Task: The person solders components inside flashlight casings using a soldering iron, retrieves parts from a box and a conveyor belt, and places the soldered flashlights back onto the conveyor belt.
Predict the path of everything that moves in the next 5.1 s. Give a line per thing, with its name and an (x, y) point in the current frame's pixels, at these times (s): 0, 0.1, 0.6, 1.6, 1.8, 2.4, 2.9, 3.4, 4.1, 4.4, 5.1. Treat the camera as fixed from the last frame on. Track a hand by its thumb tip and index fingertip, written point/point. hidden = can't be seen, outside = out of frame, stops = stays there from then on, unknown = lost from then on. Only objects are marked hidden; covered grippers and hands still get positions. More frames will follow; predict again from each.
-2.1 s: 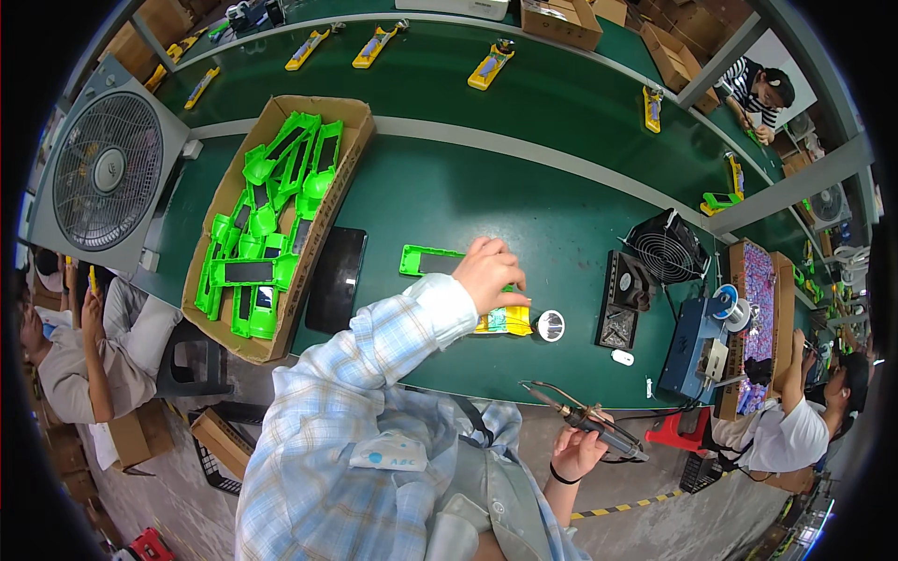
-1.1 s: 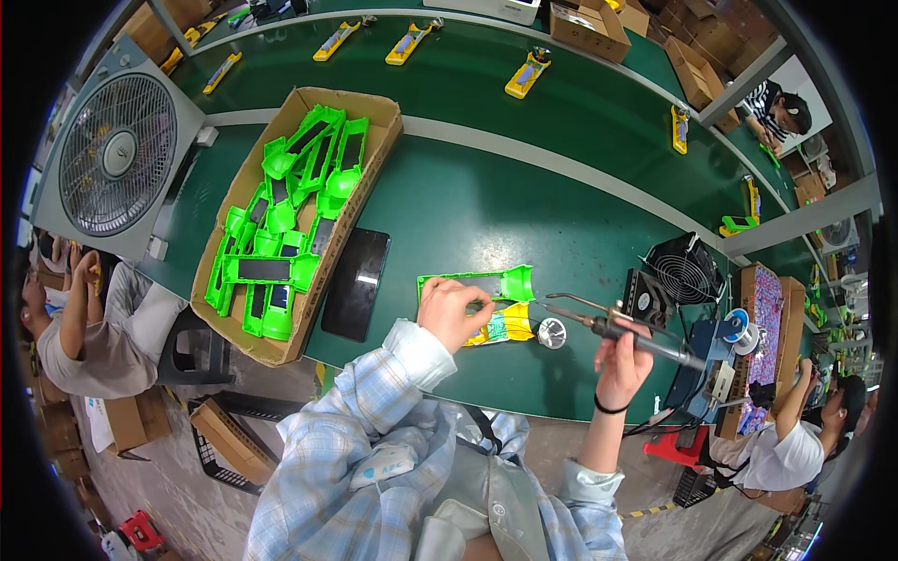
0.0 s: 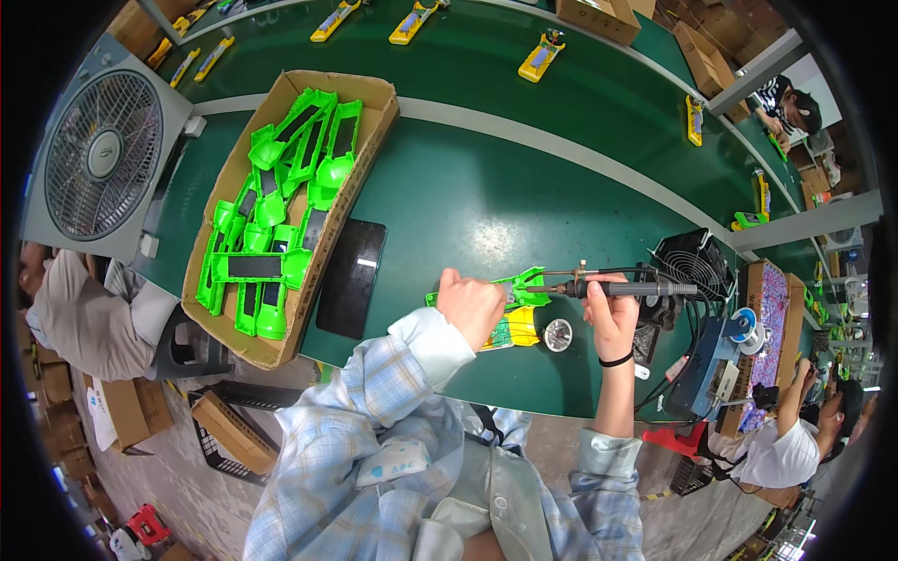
soldering iron: (606, 289) (604, 288) (603, 282) (591, 273) (592, 272) (593, 277) (585, 273) (597, 278) (685, 326) (681, 338) (600, 294)
green flashlight casing half: (494, 292) (494, 292) (498, 290) (502, 287) (501, 287) (500, 287) (500, 288) (500, 288) (472, 292) stops
yellow flashlight body with reflector: (505, 331) (505, 331) (505, 331) (505, 331) (505, 331) (505, 331) (505, 331) (505, 331) (510, 331) (511, 333) (472, 333)
right hand: (590, 288)/(587, 283) (588, 287)/(585, 282) (582, 283)/(581, 278) (570, 277)/(570, 274) (571, 276)/(571, 273) (566, 281)/(569, 274) (562, 278)/(564, 274) (575, 281)/(577, 273) (665, 318)/(665, 308) (666, 332)/(665, 323) (573, 295)/(575, 285)

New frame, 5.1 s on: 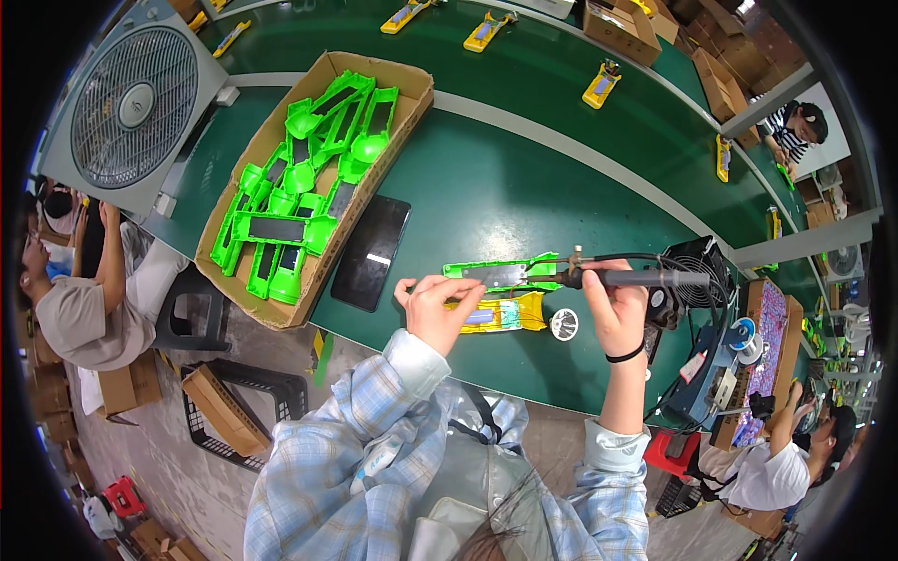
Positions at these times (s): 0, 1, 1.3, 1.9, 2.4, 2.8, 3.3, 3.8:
soldering iron: (612, 278) (541, 261) stops
left hand: (478, 293)/(473, 290) (448, 292)/(446, 298) (446, 296)/(445, 300) (444, 297)/(444, 302) stops
right hand: (587, 277)/(588, 269) (513, 268)/(515, 261) stops

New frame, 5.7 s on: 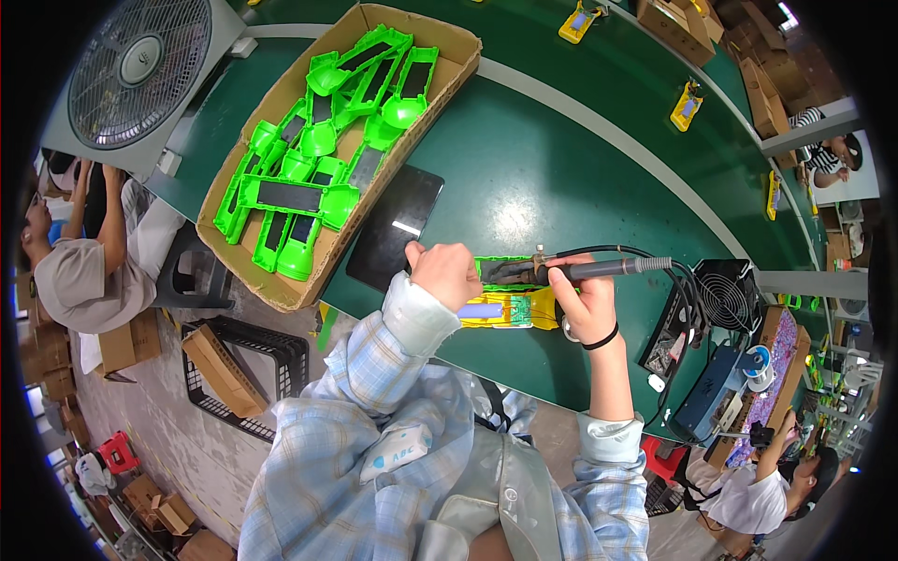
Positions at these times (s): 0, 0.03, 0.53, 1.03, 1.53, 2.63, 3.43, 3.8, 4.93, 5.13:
soldering iron: (582, 271) (582, 271) (579, 271) (578, 265) (587, 269) (585, 280) (616, 285) (630, 311) (646, 316) (634, 308)
left hand: (466, 289)/(468, 289) (466, 289)/(467, 289) (466, 288)/(468, 289) (467, 288)/(467, 288) (467, 287)/(466, 289) (466, 283)/(463, 287) (473, 281)/(469, 286) (456, 259)/(451, 256) (475, 294)/(472, 289) (474, 285)/(471, 281)
right hand: (551, 275)/(553, 266) (552, 274)/(553, 266) (550, 275)/(551, 266) (548, 269)/(550, 264) (556, 271)/(558, 265) (551, 281)/(555, 271) (588, 282)/(588, 272) (619, 314)/(616, 302) (627, 309)/(626, 297) (614, 302)/(612, 290)

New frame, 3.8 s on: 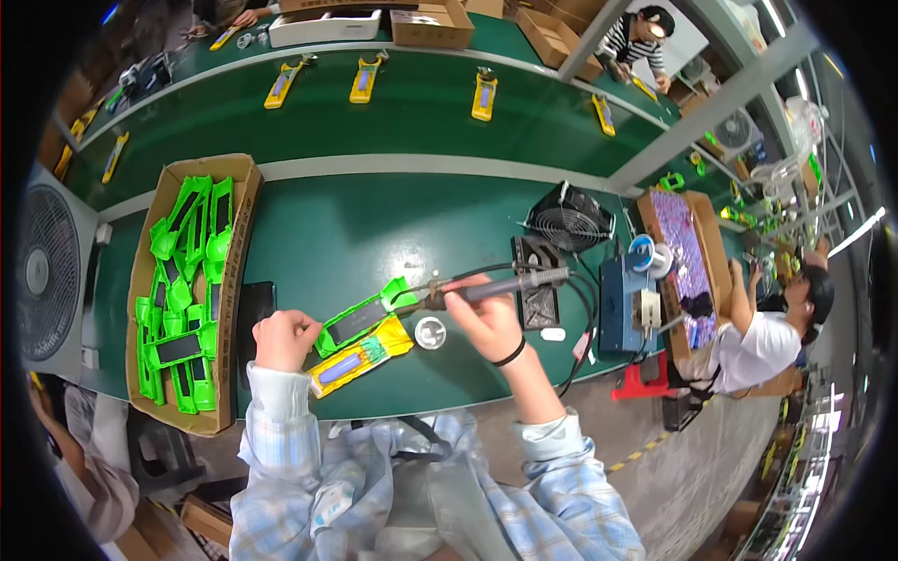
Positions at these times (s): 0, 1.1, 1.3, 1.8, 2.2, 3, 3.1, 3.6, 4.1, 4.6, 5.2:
soldering iron: (474, 292) (492, 289) (476, 287) (441, 285) (433, 286) stops
left hand: (326, 320)/(322, 319) (347, 341)/(344, 337) (344, 334)/(341, 332) (341, 339)/(343, 343) (340, 337)/(344, 343) unknown
right hand: (461, 300)/(460, 291) (472, 292)/(469, 282) (456, 292)/(452, 283) (418, 294)/(418, 285) (410, 295)/(411, 288) (401, 302)/(403, 294) (402, 301)/(404, 294) (404, 299)/(406, 293) (403, 298)/(406, 292) (409, 299)/(411, 292) (407, 303)/(409, 296)

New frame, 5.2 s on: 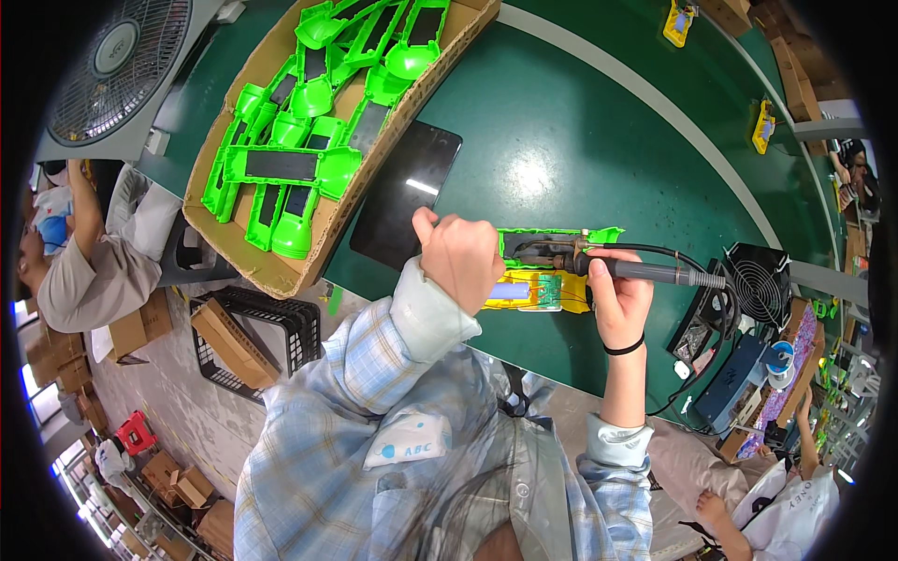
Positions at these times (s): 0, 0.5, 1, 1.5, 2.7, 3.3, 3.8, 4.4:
soldering iron: (622, 268) (621, 267) (661, 302) (672, 331) hidden (673, 394) (670, 366) (669, 382)
green flashlight casing half: (550, 247) (550, 247) (550, 247) (550, 247) (575, 315) (724, 150) (749, 144) (749, 144)
yellow flashlight body with reflector: (533, 290) (533, 290) (533, 290) (533, 290) (557, 298) (722, 131) (732, 130) (732, 130)
yellow flashlight body with reflector: (679, 24) (679, 24) (679, 24) (679, 24) (679, 24) (679, 24) (756, 48) (748, 24)
left hand: (484, 249)/(482, 262) (484, 248)/(481, 260) (485, 247)/(485, 255) (484, 256)/(480, 262) (497, 303)/(524, 281) (676, 153)/(697, 122) (726, 69)/(693, 49) (706, 38)/(684, 13)
right hand: (590, 265)/(593, 255) (590, 264)/(592, 254) (637, 296)/(636, 281) (661, 323)/(660, 309) unknown

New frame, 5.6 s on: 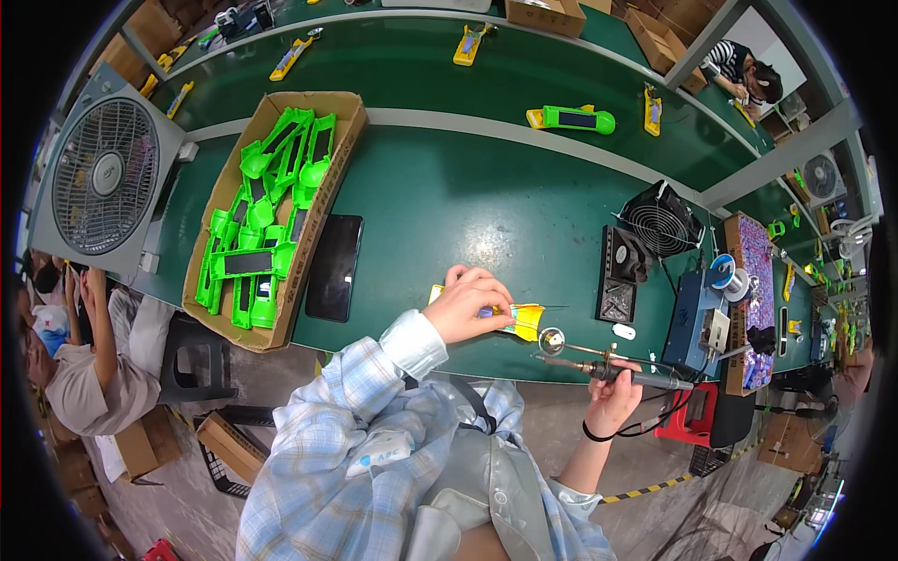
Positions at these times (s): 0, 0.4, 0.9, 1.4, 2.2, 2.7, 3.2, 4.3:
soldering iron: (620, 374) (614, 359) (597, 353) (593, 352) (589, 348) (591, 345) (591, 349) (587, 351)
right hand: (628, 371)/(617, 364) (617, 354)/(607, 348) (589, 347)/(586, 340) (584, 344)/(581, 337) (577, 341)/(577, 334) stops

